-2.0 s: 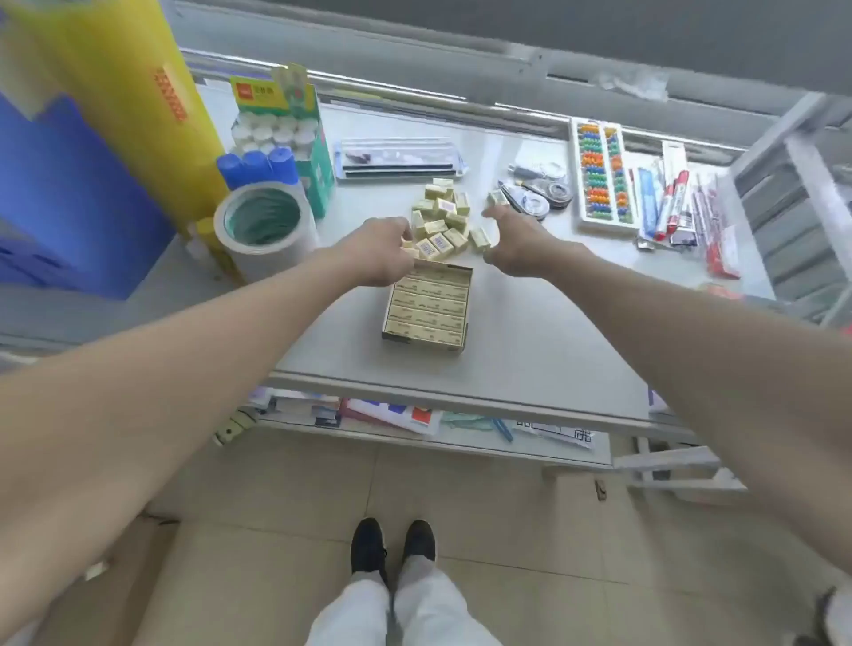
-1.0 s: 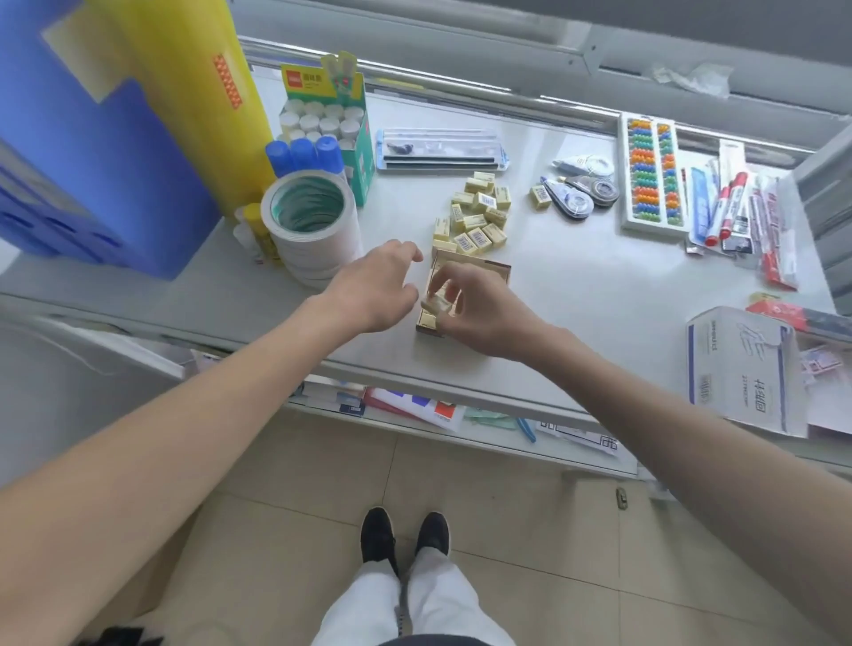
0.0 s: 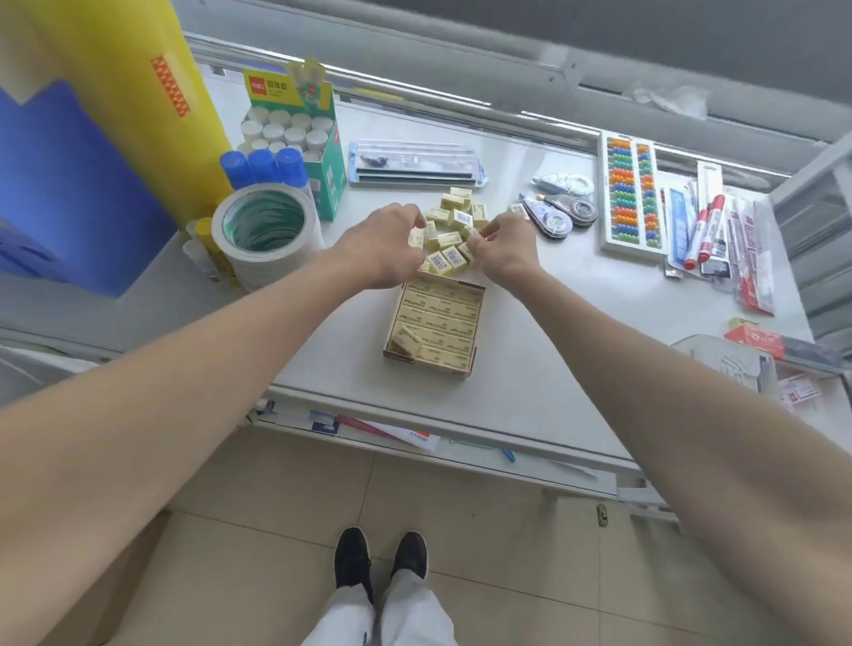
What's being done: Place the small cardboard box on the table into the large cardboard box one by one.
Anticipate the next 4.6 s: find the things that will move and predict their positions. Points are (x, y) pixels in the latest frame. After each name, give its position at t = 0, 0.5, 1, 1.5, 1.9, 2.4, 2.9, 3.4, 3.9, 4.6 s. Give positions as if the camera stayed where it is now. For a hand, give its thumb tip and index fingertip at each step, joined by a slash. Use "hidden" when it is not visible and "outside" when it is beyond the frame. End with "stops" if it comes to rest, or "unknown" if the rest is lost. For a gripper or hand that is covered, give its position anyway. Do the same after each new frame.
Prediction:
small yellow cardboard box: (471, 237) (426, 304) (415, 321) stops
small yellow cardboard box: hidden (471, 255) (472, 252) (434, 272) (422, 304) stops
small yellow cardboard box: (518, 210) (518, 210) (518, 210) (518, 210) (518, 210) (508, 219) (465, 257) (434, 290) stops
small yellow cardboard box: (454, 257) (454, 257) (454, 257) (454, 257) (454, 257) (454, 257) (454, 257) (454, 257) (458, 259) (450, 309)
left hand: (416, 251)/(423, 221) (383, 285)/(390, 250) (399, 274)/(406, 240) (393, 273)/(400, 240) (380, 287)/(389, 250) (415, 258)/(422, 217) (386, 277)/(395, 238) (386, 291)/(398, 252) (397, 268)/(407, 230) (393, 284)/(403, 244)
right hand: (471, 230)/(480, 237) (429, 296)/(436, 303) (477, 263)/(471, 241) (432, 264)/(436, 262) (483, 242)/(467, 232) (507, 231)/(516, 218) (462, 257)/(458, 250) (477, 263)/(452, 249) (455, 261)/(450, 250) (463, 263)/(455, 267)

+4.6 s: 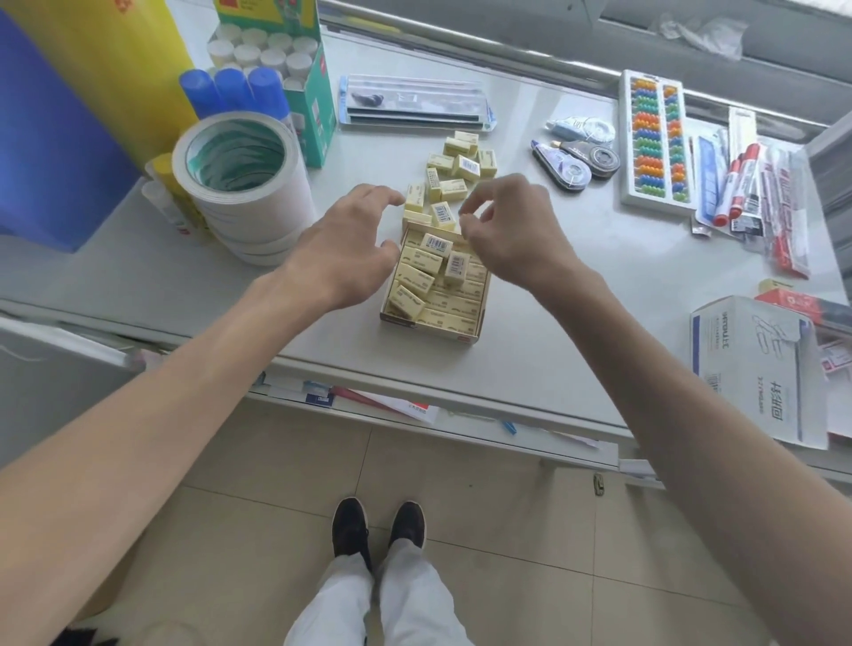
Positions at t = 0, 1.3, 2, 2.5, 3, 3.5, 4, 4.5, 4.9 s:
small yellow cardboard box: (453, 189) (453, 189) (469, 185) (476, 250) stops
small yellow cardboard box: (487, 162) (487, 162) (487, 162) (487, 162) (487, 160) (498, 183) (476, 283) stops
left hand: (390, 236)/(402, 190) (393, 249)/(402, 200) (410, 212)/(417, 166) (405, 230)/(414, 181) (407, 201)/(415, 154) (408, 206)/(418, 159) (401, 255)/(416, 208) (408, 213)/(417, 166) (425, 197)/(431, 153)
right hand: (471, 213)/(461, 217) (480, 231)/(470, 227) (468, 187)/(472, 174) (475, 250)/(475, 232) (510, 174)/(495, 149) (502, 185)/(504, 186) (477, 292)/(471, 259) (492, 190)/(482, 167) (468, 179)/(470, 165)

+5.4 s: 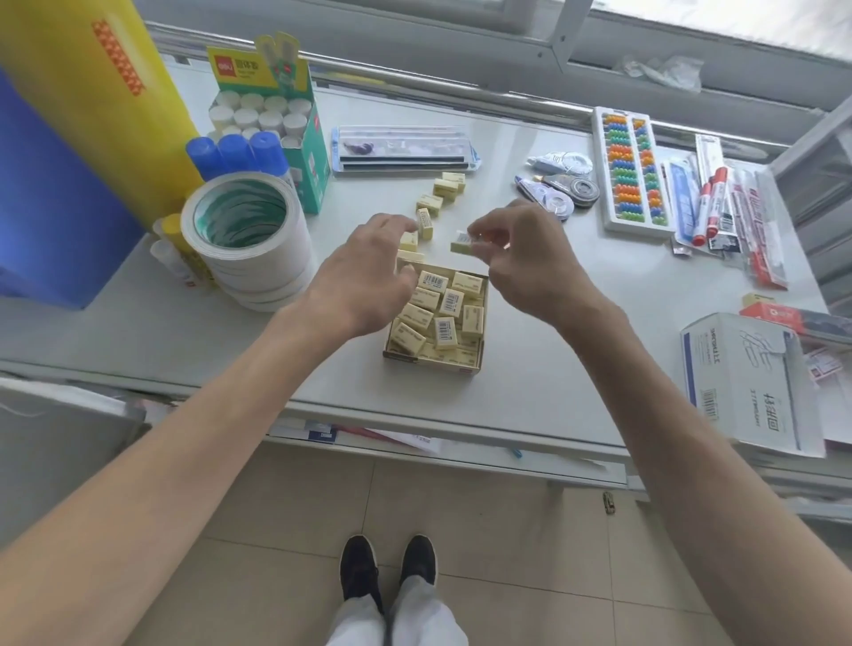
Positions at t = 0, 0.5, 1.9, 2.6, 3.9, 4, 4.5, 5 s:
small yellow cardboard box: (463, 244) (475, 341) (460, 351) stops
small yellow cardboard box: (425, 224) (425, 224) (431, 229) (428, 286) stops
small yellow cardboard box: (430, 204) (430, 204) (430, 204) (430, 204) (461, 244) (464, 262) (464, 285) (464, 285)
left hand: (409, 260)/(417, 215) (391, 287)/(400, 240) (395, 237)/(394, 191) (382, 287)/(385, 236) (397, 275)/(401, 230) (394, 287)/(400, 241) (387, 263)/(390, 217) (404, 224)/(402, 178)
right hand: (475, 243)/(471, 227) (499, 343)/(478, 332) (430, 219)/(433, 205) (446, 277)/(432, 272) (460, 238)/(466, 234) (464, 256)/(468, 251) (464, 234)/(470, 232) (443, 188)/(442, 177)

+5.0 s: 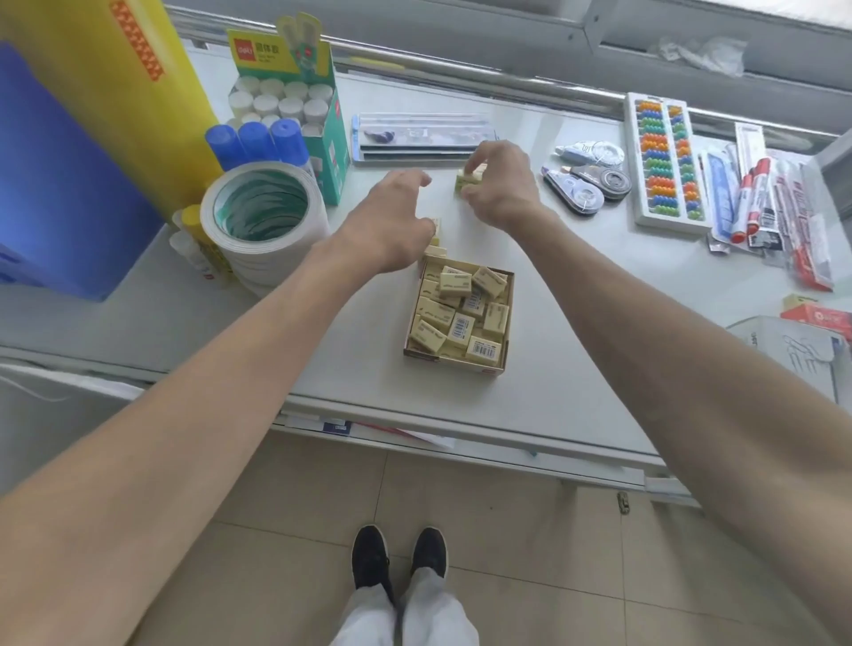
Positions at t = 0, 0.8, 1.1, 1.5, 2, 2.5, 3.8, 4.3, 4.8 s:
small yellow cardboard box: (467, 182) (441, 311) stops
small yellow cardboard box: (479, 172) (479, 172) (479, 172) (475, 172) (482, 198) (496, 252) (484, 308) stops
small yellow cardboard box: (435, 232) (435, 232) (435, 232) (435, 232) (435, 232) (435, 232) (435, 232) (449, 226) (479, 308)
left hand: (427, 217)/(426, 169) (404, 283)/(409, 232) (411, 263)/(418, 214) (426, 221)/(428, 175) (430, 230)/(434, 184) (413, 266)/(418, 217) (408, 254)/(406, 206) (403, 263)/(406, 217) (406, 306)/(411, 257)
right hand: (468, 179)/(466, 168) (446, 302)/(454, 307) (460, 259)/(459, 263) (495, 192)/(484, 187) (478, 192)/(488, 188) (496, 260)/(501, 244) (464, 230)/(429, 206) (466, 231)/(467, 222) (486, 316)/(484, 297)

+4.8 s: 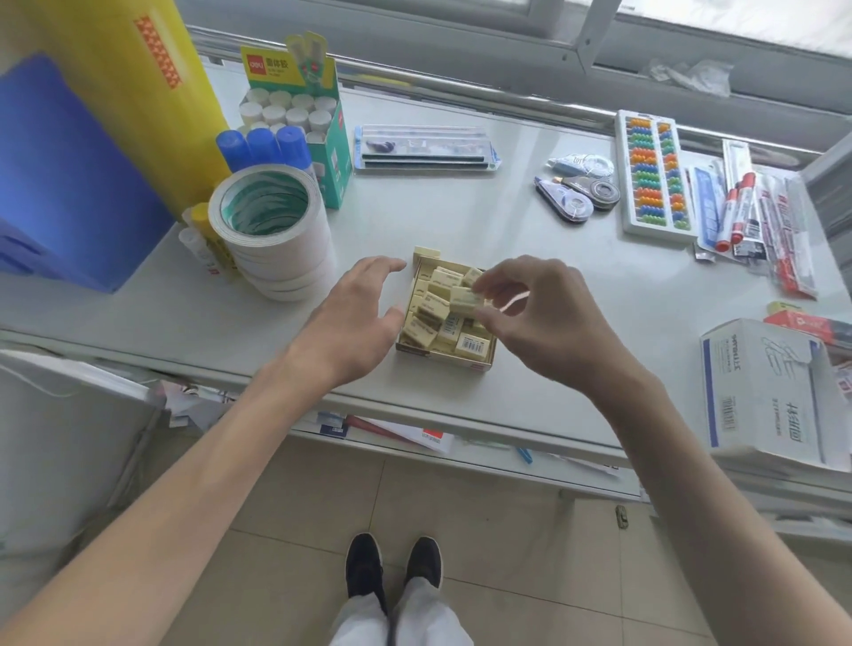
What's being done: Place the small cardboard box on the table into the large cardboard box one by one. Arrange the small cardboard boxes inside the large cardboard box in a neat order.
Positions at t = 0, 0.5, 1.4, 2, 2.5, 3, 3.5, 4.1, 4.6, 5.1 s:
small yellow cardboard box: (466, 301) (471, 333) (467, 327) (464, 313) stops
left hand: (398, 301)/(405, 255) (403, 319)/(414, 280) (401, 330)/(407, 301) (411, 336)/(411, 305) (416, 344)/(414, 321) (424, 342)/(422, 318) (406, 327)/(414, 321) (415, 327)/(417, 313) (408, 310)/(412, 300) (452, 337)/(457, 328)
right hand: (473, 310)/(472, 293) (482, 342)/(479, 312) (470, 339)/(476, 327) (452, 334)/(469, 316) (442, 324)/(472, 310) (454, 322)/(468, 323) (441, 344)/(428, 340) (487, 336)/(487, 333) (462, 341)/(476, 334) (464, 346)/(473, 334)

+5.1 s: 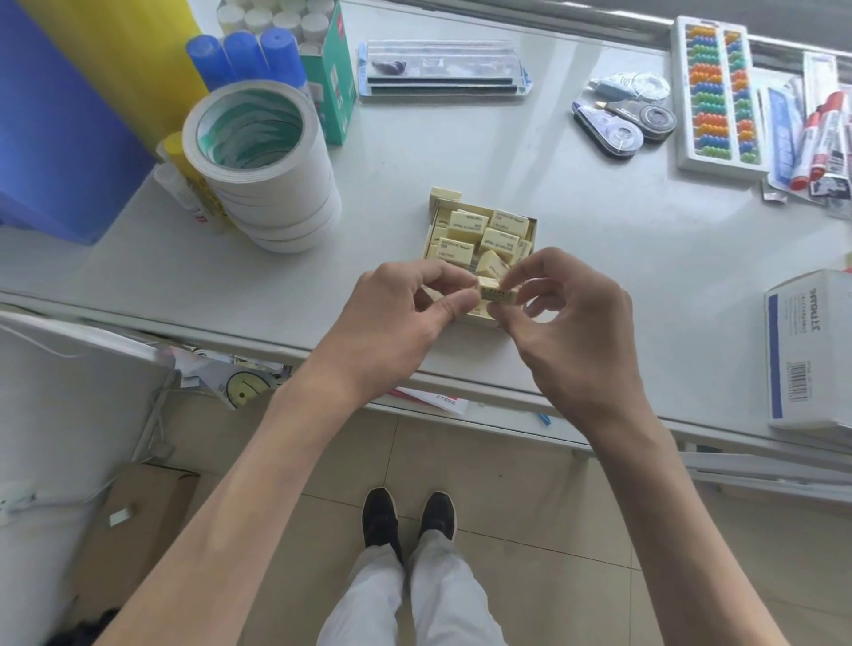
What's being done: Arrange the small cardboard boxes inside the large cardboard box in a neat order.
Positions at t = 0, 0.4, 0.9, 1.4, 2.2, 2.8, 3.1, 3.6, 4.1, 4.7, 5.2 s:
small yellow cardboard box: (493, 289) (481, 287) (479, 290) (504, 279) (496, 305) (501, 308) hidden hidden hidden hidden hidden
small yellow cardboard box: (493, 265) (493, 265) (493, 265) (493, 265) (493, 265) (493, 265) (486, 267) (476, 270) (465, 273) (477, 283) (469, 298)
left hand: (479, 293)/(484, 283) (466, 287)/(468, 271) (447, 287)/(449, 266) (433, 290)/(442, 271) (475, 299)/(483, 290) (457, 296)/(466, 276) (412, 275)/(419, 257) (425, 279)/(430, 267) (453, 280)/(452, 281) (465, 278)/(470, 293) (459, 289)/(459, 286)
right hand: (492, 305)/(504, 290) (493, 309)/(495, 288) (489, 311)/(492, 287) (505, 276)/(491, 257) (498, 298)/(504, 293) (512, 295)/(506, 290) (458, 290)/(451, 279) (449, 296)/(452, 286) (480, 269)/(482, 260) (475, 292)/(480, 256) (479, 310)/(475, 292)

